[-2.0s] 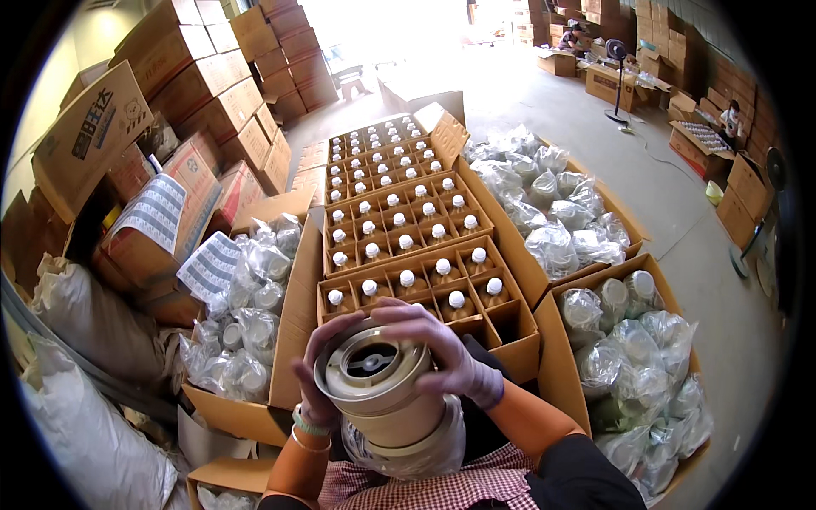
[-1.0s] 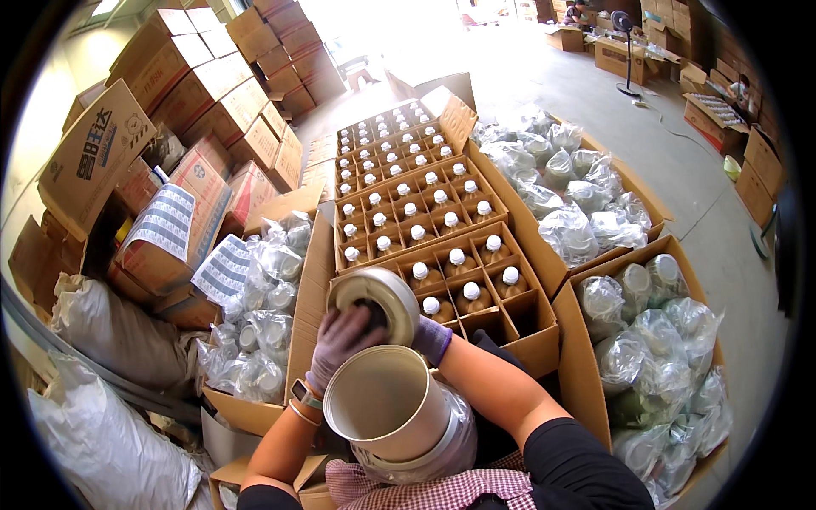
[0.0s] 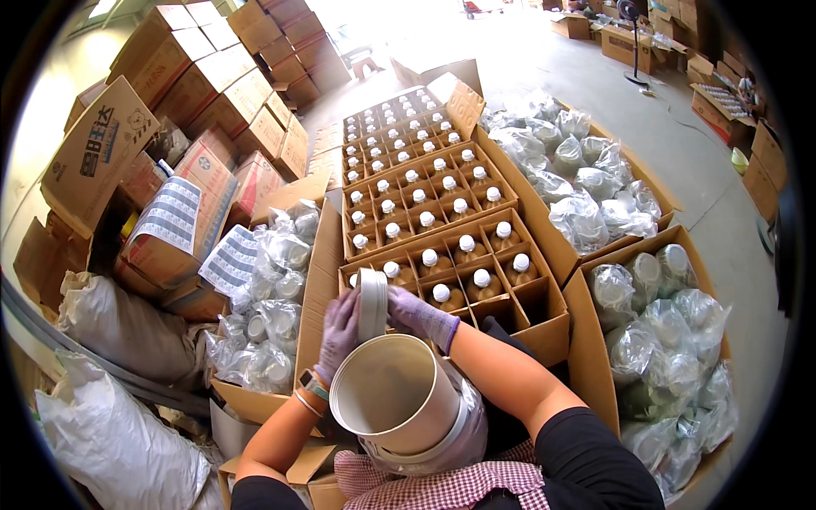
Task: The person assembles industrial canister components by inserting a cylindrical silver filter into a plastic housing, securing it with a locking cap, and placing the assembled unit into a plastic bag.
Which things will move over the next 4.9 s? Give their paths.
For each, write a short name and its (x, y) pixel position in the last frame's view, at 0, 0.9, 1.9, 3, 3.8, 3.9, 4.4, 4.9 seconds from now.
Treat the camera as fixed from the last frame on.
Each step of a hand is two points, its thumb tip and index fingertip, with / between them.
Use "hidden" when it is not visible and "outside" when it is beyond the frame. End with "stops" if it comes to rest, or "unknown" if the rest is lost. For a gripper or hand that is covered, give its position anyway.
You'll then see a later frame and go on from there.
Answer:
beige plastic canister housing: (398, 403) (398, 403) (398, 403) (398, 403) (398, 403) (408, 416) (413, 413) (403, 405)
beige round locking cap: (371, 303) (273, 293) (204, 403) (272, 394) (388, 350) (387, 355) (393, 358) (383, 350)
shiny silver cylinder: hidden (457, 337) (292, 284) (426, 350) hidden hidden hidden hidden
clear plastic bag: (440, 449) (440, 449) (440, 449) (440, 449) (440, 449) (440, 449) (440, 449) (422, 441)
left hand: (359, 314)/(362, 292) (269, 324)/(286, 313) (221, 338)/(207, 302) (267, 381)/(283, 353) (359, 389)/(362, 342) (359, 401)/(368, 358) (393, 407)/(384, 376) (317, 347)/(355, 349)
right hand: (369, 287)/(362, 290) (431, 314)/(425, 311) (400, 380)/(384, 274) (410, 384)/(389, 359) (421, 359)/(407, 320) (422, 379)/(410, 334) (448, 347)/(416, 337) (424, 345)/(406, 319)

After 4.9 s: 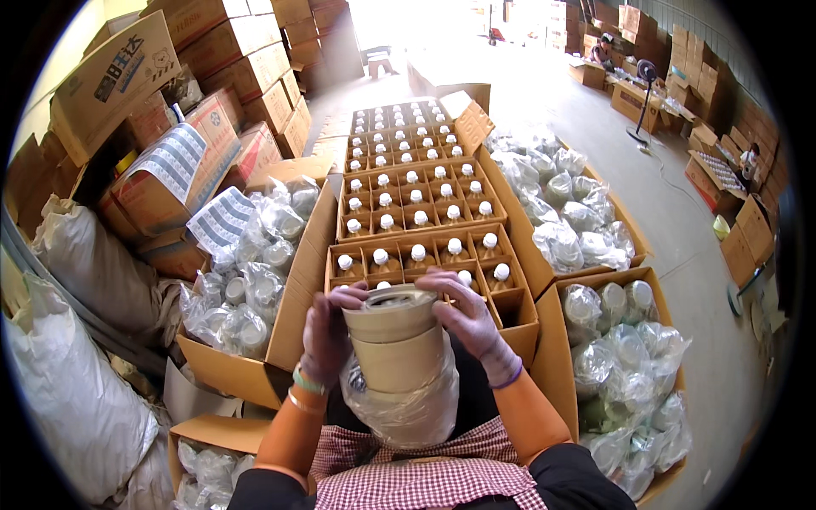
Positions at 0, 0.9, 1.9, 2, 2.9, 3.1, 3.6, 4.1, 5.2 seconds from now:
beige plastic canister housing: (400, 367) (405, 372) (402, 384) (394, 386) (416, 373) (387, 396) (420, 388) (422, 435) (348, 450)
beige round locking cap: (391, 310) (398, 312) (389, 321) (382, 321) (414, 311) (389, 318) (439, 322) (438, 441) (305, 463)
clear plastic bag: (403, 413) (408, 423) (406, 421) (405, 423) (411, 410) (385, 426) (410, 420) hidden (330, 449)
left hand: (328, 298)/(362, 308) (358, 345)/(377, 315) (343, 281)/(374, 306) (347, 279)/(370, 306) (395, 310)/(395, 305) (368, 288)/(382, 298) (402, 305)/(386, 319) (410, 368)/(425, 372) (264, 433)/(280, 409)
right hand: (432, 310)/(417, 285) (412, 329)/(422, 318) (425, 309)/(417, 306) (400, 333)/(401, 320) (430, 320)/(437, 304) (378, 346)/(396, 331) (441, 346)/(465, 337) (432, 451)/(477, 431) (391, 422)/(398, 373)

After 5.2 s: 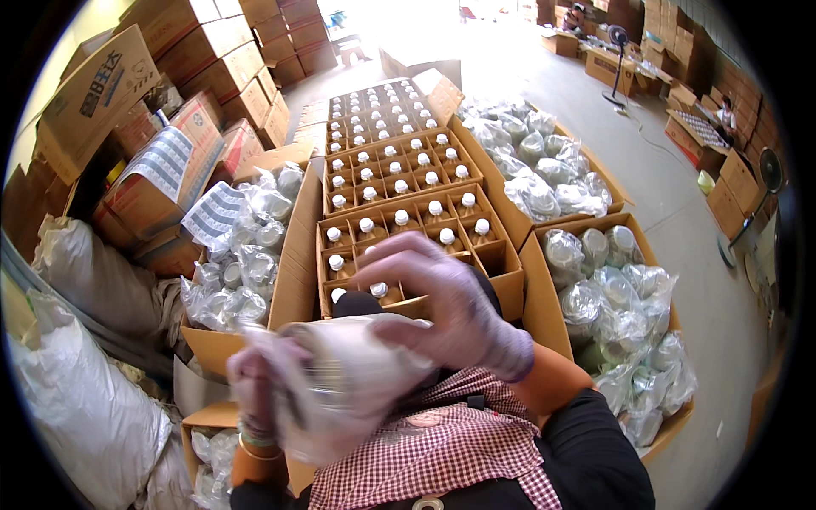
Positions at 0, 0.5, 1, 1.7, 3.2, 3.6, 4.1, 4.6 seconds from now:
beige plastic canister housing: (347, 380) (353, 353) (627, 339) (591, 419) hidden hidden hidden hidden
clear plastic bag: (334, 398) (354, 356) (607, 335) (590, 421) hidden hidden hidden hidden
beige plastic canister housing: hidden hidden hidden hidden (399, 259) (394, 308) (401, 327) (390, 293)
beige round locking cap: hidden hidden hidden hidden (370, 176) (383, 263) (389, 273) (383, 269)
clear plastic bag: hidden hidden hidden hidden (404, 277) (400, 328) (400, 381) (409, 364)
left hand: (267, 367)/(282, 352) (250, 373)/(237, 358) (424, 300)/(431, 304) (376, 308)/(383, 314) (363, 293)/(385, 257) (404, 350)/(354, 292) (359, 391)/(362, 380) (307, 315)/(322, 281)
right hand: (378, 328)/(380, 283) (393, 369)/(372, 374) (647, 391)/(643, 381) (582, 383)/(580, 364) (494, 291)/(482, 252) (415, 341)/(425, 291) (380, 308)/(376, 279) (424, 232)/(419, 216)

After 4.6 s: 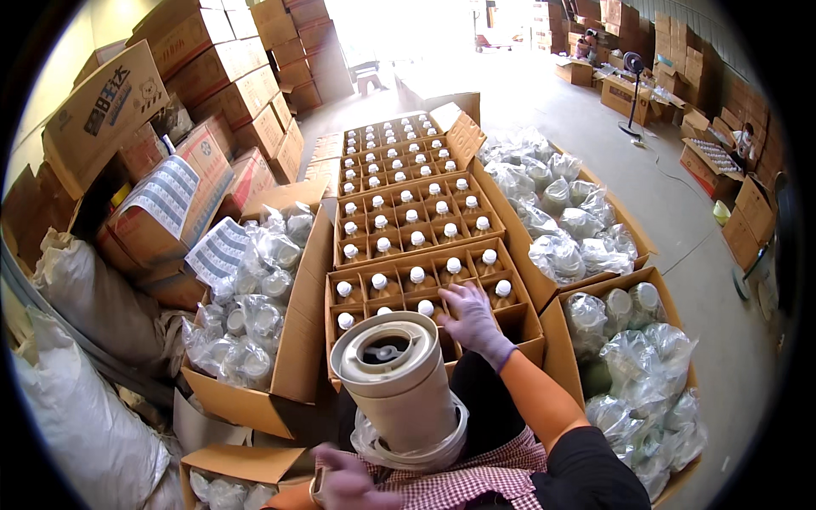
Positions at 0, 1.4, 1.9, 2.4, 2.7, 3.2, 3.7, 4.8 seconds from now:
beige round locking cap: (386, 352) (342, 310) (334, 313) (371, 308) (328, 294) (310, 374) (178, 354) (323, 424)
shiny silver cylinder: (460, 305) (460, 305) (460, 305) (460, 305) (460, 305) (454, 294) (292, 267) (368, 366)
left hand: (303, 413)/(319, 369) (337, 322)/(344, 297) (344, 314)/(355, 300) (377, 338)/(362, 298) (332, 324)/(313, 297) (287, 333)/(315, 328) (250, 292)/(239, 263) (349, 395)/(361, 373)
right hand: (432, 313)/(426, 292) (347, 320)/(349, 291) (344, 310)/(349, 290) (358, 302)/(349, 301) (372, 284)/(363, 298) (443, 281)/(452, 267) (397, 368)/(409, 269) (378, 376)/(364, 358)

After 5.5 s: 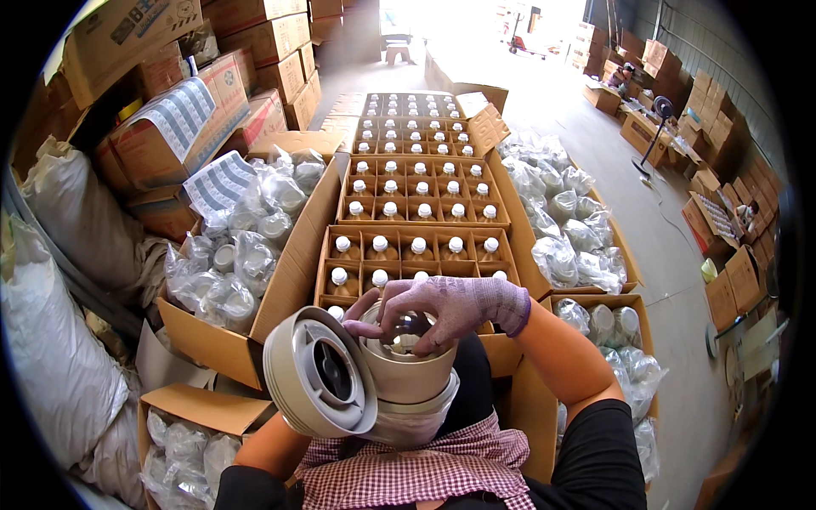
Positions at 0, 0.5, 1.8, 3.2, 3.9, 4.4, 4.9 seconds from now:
beige round locking cap: (320, 372) (344, 381) (412, 310) (404, 311) (409, 312) (410, 318) (402, 307)
left hand: (360, 347)/(378, 322) (362, 351)/(383, 333) (368, 356)/(384, 325) (349, 290)/(387, 302) (395, 342)/(394, 314) (441, 350)/(425, 323) (352, 282)/(379, 304)
right hand: (418, 353)/(392, 334) (391, 352)/(375, 334) (452, 347)/(437, 314) (416, 326)/(410, 318) (436, 301)/(424, 313) (436, 283)/(429, 306) (419, 320)/(415, 304)

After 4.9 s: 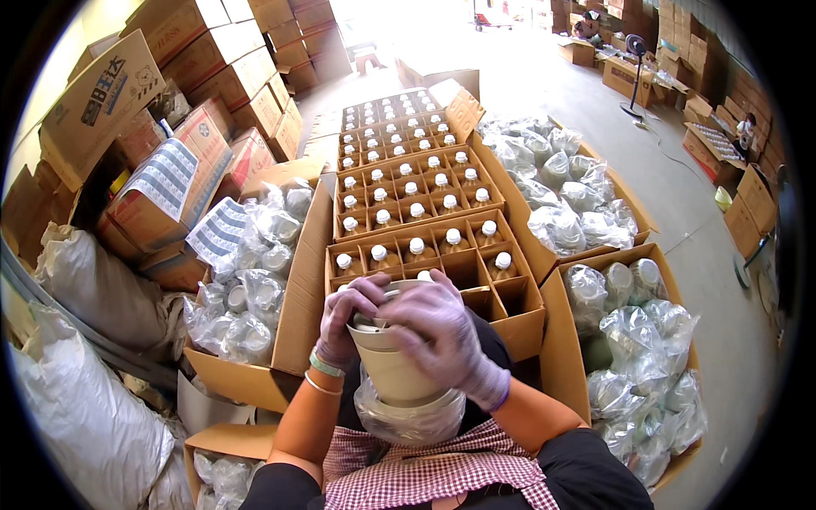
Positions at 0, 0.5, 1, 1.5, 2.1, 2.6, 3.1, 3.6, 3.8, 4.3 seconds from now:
beige plastic canister housing: (403, 372) (424, 363) (417, 362) (417, 363) (417, 373) (427, 397) (407, 395) (434, 370) (403, 370) (416, 367)
beige round locking cap: (389, 312) (416, 307) (409, 303) (407, 307) (407, 319) (416, 342) (387, 330) (418, 310) (394, 314) (416, 310)
left hand: (336, 298)/(371, 313) (400, 320)/(404, 311) (370, 285)/(384, 301) (354, 278)/(376, 303) (381, 286)/(390, 302) (403, 345)/(414, 336) (387, 319)/(367, 315) (432, 328)/(414, 322) (356, 291)/(384, 293) (398, 295)/(394, 309)
right hand: (404, 323)/(400, 308) (434, 298)/(432, 308) (407, 316)/(420, 311) (435, 283)/(432, 298) (446, 305)/(433, 316) (443, 335)/(437, 343) (412, 314)/(415, 319) (464, 291)/(446, 294) (389, 334)/(408, 322) (418, 330)/(445, 319)

